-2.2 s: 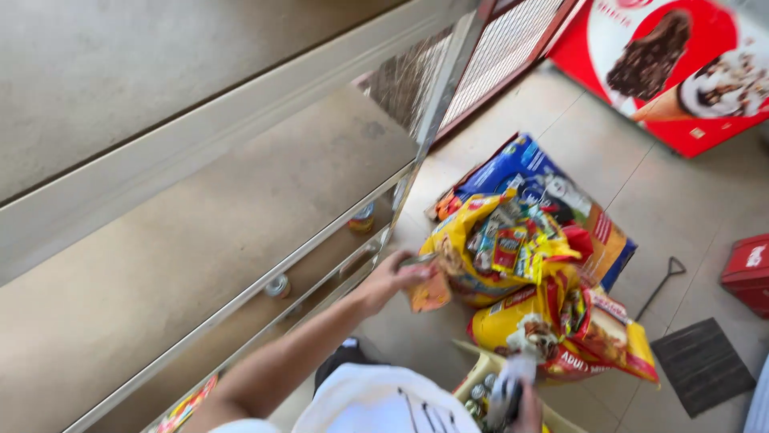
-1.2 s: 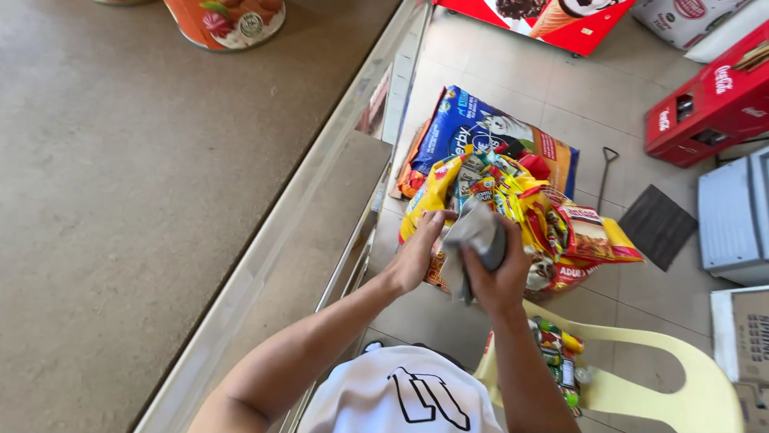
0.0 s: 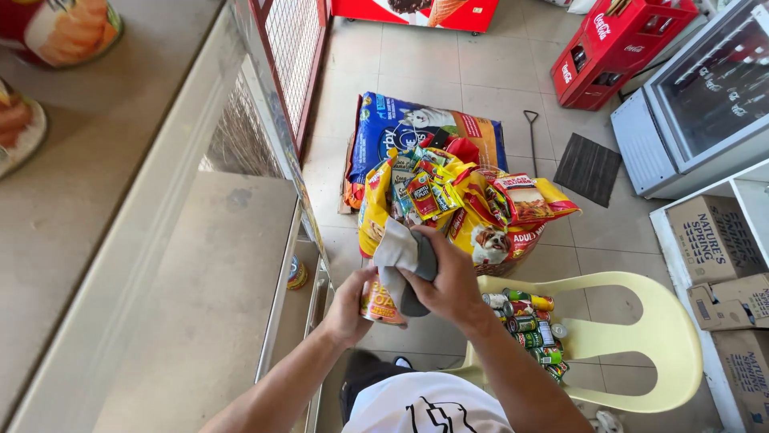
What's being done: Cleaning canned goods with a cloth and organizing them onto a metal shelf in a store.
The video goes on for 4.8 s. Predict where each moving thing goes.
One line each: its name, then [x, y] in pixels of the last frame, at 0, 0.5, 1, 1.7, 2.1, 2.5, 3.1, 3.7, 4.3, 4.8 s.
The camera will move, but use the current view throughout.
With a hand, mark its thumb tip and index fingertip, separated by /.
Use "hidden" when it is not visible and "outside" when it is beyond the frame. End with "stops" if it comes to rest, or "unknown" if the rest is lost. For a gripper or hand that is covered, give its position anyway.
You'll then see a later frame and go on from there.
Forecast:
orange and yellow labeled can: [382, 300] [373, 284] [382, 282] [385, 286] [389, 285] [388, 287] [387, 281] [380, 285] hidden hidden
gray and white cloth: [406, 261] [395, 283] [397, 280] [421, 240] [417, 246] [411, 263] [416, 262] [405, 285] [375, 302] [381, 306]
left hand: [366, 268]/[389, 272] [368, 253]/[383, 253] [370, 249]/[389, 247] [368, 248]/[398, 256] [370, 239]/[404, 254] [376, 244]/[401, 257] [379, 249]/[385, 259] [376, 248]/[389, 256] [370, 259]/[389, 252] [362, 248]/[396, 262]
right hand: [394, 274]/[404, 234] [377, 318]/[396, 237] [380, 304]/[401, 239] [403, 250]/[428, 218] [398, 255]/[412, 222] [394, 278]/[408, 231] [399, 265]/[417, 228] [387, 316]/[400, 251] [364, 318]/[375, 260] [368, 332]/[369, 266]

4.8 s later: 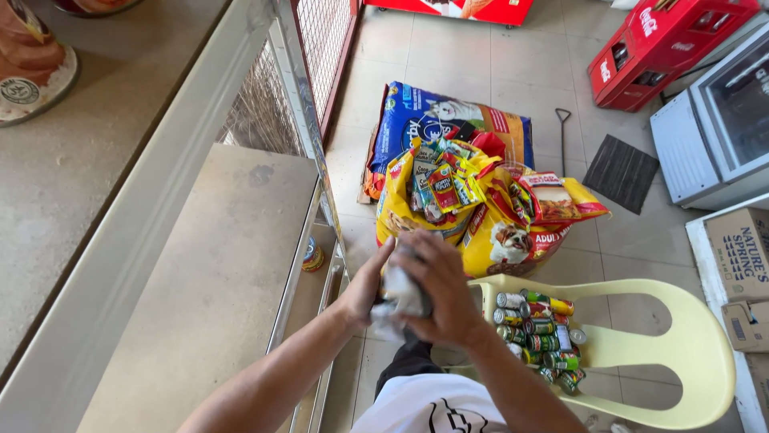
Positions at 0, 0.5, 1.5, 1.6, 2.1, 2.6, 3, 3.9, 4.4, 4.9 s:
orange and yellow labeled can: hidden [405, 270] hidden hidden [400, 290] [426, 296] [423, 279] [418, 256] [435, 263] [455, 270]
gray and white cloth: [401, 292] [433, 278] [408, 301] [420, 296] [430, 282] [460, 280] [457, 266] [425, 281] [413, 295] [485, 276]
left hand: [385, 234]/[417, 252] [395, 236]/[424, 256] [403, 253]/[422, 256] [404, 261]/[421, 257] [396, 267]/[419, 262] [410, 263]/[431, 260] [421, 242]/[438, 243] [402, 237]/[419, 234] [414, 256]/[435, 257] [433, 236]/[440, 253]
right hand: [386, 316]/[392, 251] [420, 281]/[433, 235] [391, 302]/[409, 250] [408, 282]/[424, 247] [420, 278]/[437, 242] [444, 273]/[464, 243] [444, 250]/[467, 225] [405, 273]/[436, 226] [404, 285]/[422, 240] [462, 268]/[475, 230]

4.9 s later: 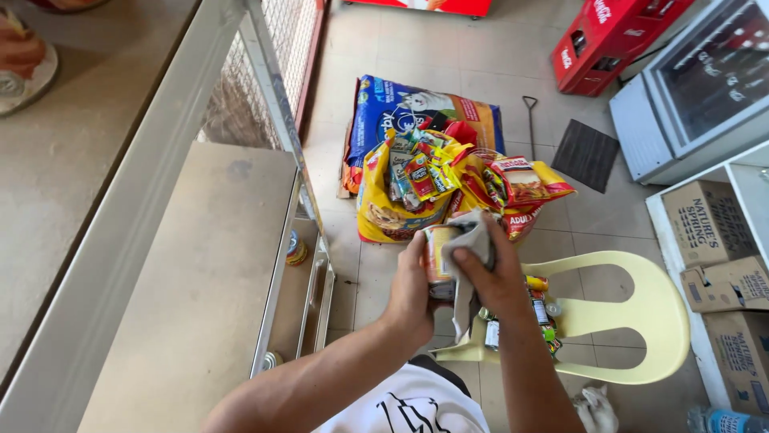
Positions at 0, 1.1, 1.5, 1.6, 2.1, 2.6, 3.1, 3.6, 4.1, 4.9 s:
orange and yellow labeled can: [441, 256] hidden hidden hidden [447, 227] [411, 248] [404, 258] [397, 268] [398, 264] [399, 258]
gray and white cloth: [470, 259] [442, 277] [440, 270] [433, 276] [457, 252] [438, 258] [410, 267] [429, 263] [420, 266] [427, 246]
left hand: [418, 225]/[426, 242] [413, 247]/[442, 247] [418, 244]/[439, 238] [422, 240]/[438, 228] [433, 212]/[441, 223] [397, 219]/[420, 223] [394, 234]/[418, 241] [401, 242]/[424, 250] [397, 235]/[426, 245] [396, 232]/[421, 240]
right hand: [447, 253]/[457, 217] [423, 300]/[431, 236] [424, 265]/[443, 223] [412, 282]/[436, 222] [441, 245]/[453, 208] [419, 254]/[428, 207] [397, 265]/[420, 221] [416, 250]/[432, 219] [401, 274]/[423, 212] [410, 245]/[428, 202]

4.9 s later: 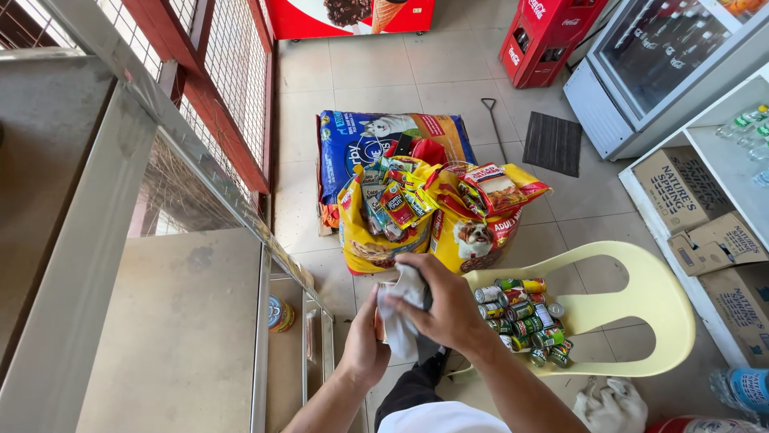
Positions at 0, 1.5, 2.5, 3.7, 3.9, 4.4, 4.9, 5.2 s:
orange and yellow labeled can: [381, 318] hidden hidden hidden [381, 291] [396, 296] [389, 291] [401, 292]
gray and white cloth: [404, 310] [402, 330] [397, 323] [398, 312] [403, 310] [426, 275] [406, 301] [433, 261]
left hand: [372, 291]/[400, 292] [375, 292]/[405, 300] [373, 290]/[405, 290] [365, 270]/[403, 273] [365, 268]/[403, 269] [367, 266]/[408, 275] [368, 267]/[409, 273] [374, 269]/[411, 271]
right hand: [385, 312]/[394, 263] [386, 328]/[392, 277] [378, 333]/[397, 266] [376, 319]/[410, 272] [384, 322]/[387, 270] [404, 275]/[427, 230] [386, 326]/[400, 253] [413, 281]/[441, 227]

